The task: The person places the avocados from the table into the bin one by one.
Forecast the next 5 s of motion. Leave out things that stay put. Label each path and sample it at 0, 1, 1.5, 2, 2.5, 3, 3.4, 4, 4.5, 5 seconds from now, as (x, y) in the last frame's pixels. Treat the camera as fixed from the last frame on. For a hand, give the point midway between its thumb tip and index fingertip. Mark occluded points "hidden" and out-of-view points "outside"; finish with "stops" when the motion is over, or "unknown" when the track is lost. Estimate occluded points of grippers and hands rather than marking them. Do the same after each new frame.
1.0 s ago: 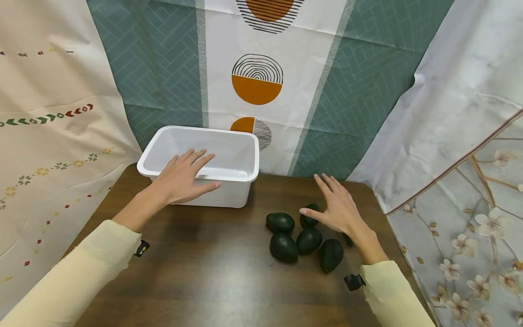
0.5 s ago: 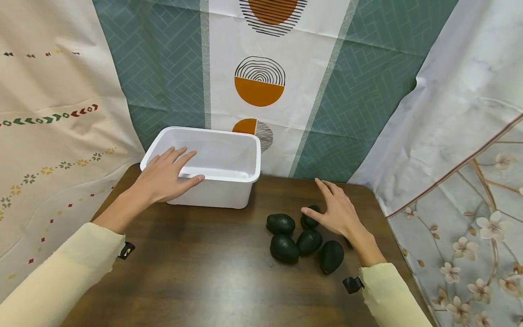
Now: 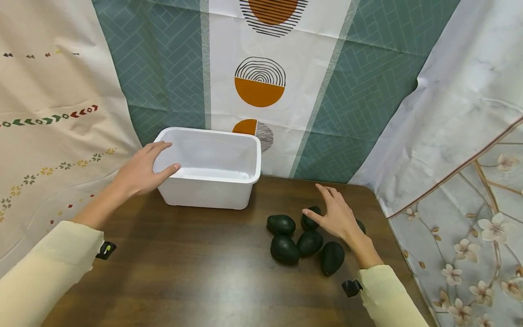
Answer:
left hand: (172, 154) (142, 156) (147, 160) stops
right hand: (308, 197) (311, 210) (310, 211) (310, 210) (306, 211) (304, 213) (301, 215) stops

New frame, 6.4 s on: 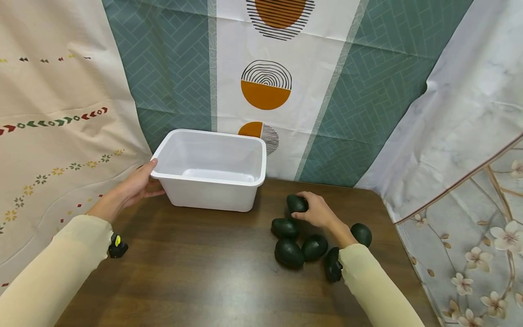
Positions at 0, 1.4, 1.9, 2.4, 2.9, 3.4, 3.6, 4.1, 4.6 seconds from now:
dark green avocado: (297, 205) (285, 193) (283, 189) (283, 178) (280, 166) (272, 159) (269, 156) (259, 158) (247, 161)
right hand: (292, 204) (280, 193) (277, 188) (277, 178) (274, 166) (265, 159) (263, 157) (253, 158) (242, 162)

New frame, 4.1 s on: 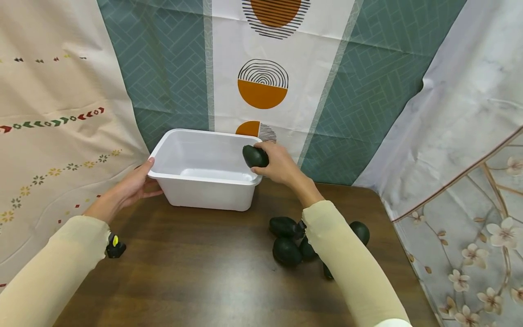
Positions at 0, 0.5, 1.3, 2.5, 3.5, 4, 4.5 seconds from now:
dark green avocado: (256, 157) (244, 160) (243, 157) (249, 142) (251, 147) (247, 153) (204, 175)
right hand: (250, 157) (239, 161) (237, 156) (247, 139) (250, 143) (252, 148) (253, 151)

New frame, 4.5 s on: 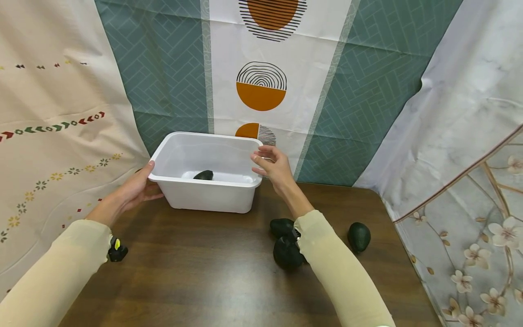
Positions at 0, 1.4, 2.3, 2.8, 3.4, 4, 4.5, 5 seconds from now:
right hand: (252, 152) (266, 162) (270, 177) (268, 188) (272, 203) (274, 213) (275, 220) (277, 224)

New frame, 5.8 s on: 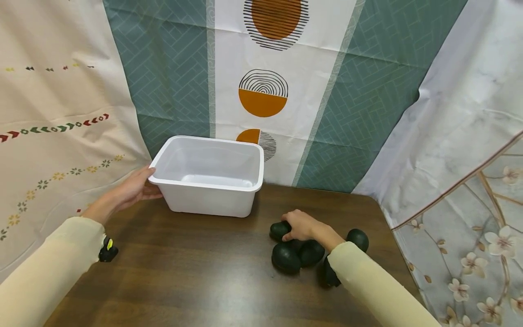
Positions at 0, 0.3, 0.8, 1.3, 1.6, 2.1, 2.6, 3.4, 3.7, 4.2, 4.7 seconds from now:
dark green avocado: (283, 232) (283, 233) (281, 233) (281, 233) (281, 232) (280, 232) (279, 229) (276, 211) (276, 204) (278, 197) (280, 190)
right hand: (279, 232) (279, 233) (278, 233) (277, 232) (277, 232) (277, 233) (275, 228) (272, 211) (272, 204) (274, 198) (277, 190)

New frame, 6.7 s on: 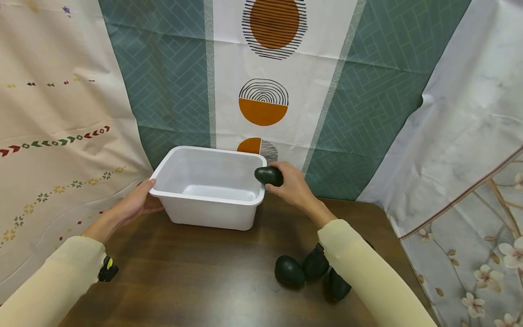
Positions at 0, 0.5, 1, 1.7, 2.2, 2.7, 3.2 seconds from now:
dark green avocado: (269, 176) (256, 173) (247, 173) (243, 171) (241, 163) (247, 154) (250, 156)
right hand: (265, 175) (253, 172) (244, 172) (239, 170) (239, 162) (246, 154) (249, 155)

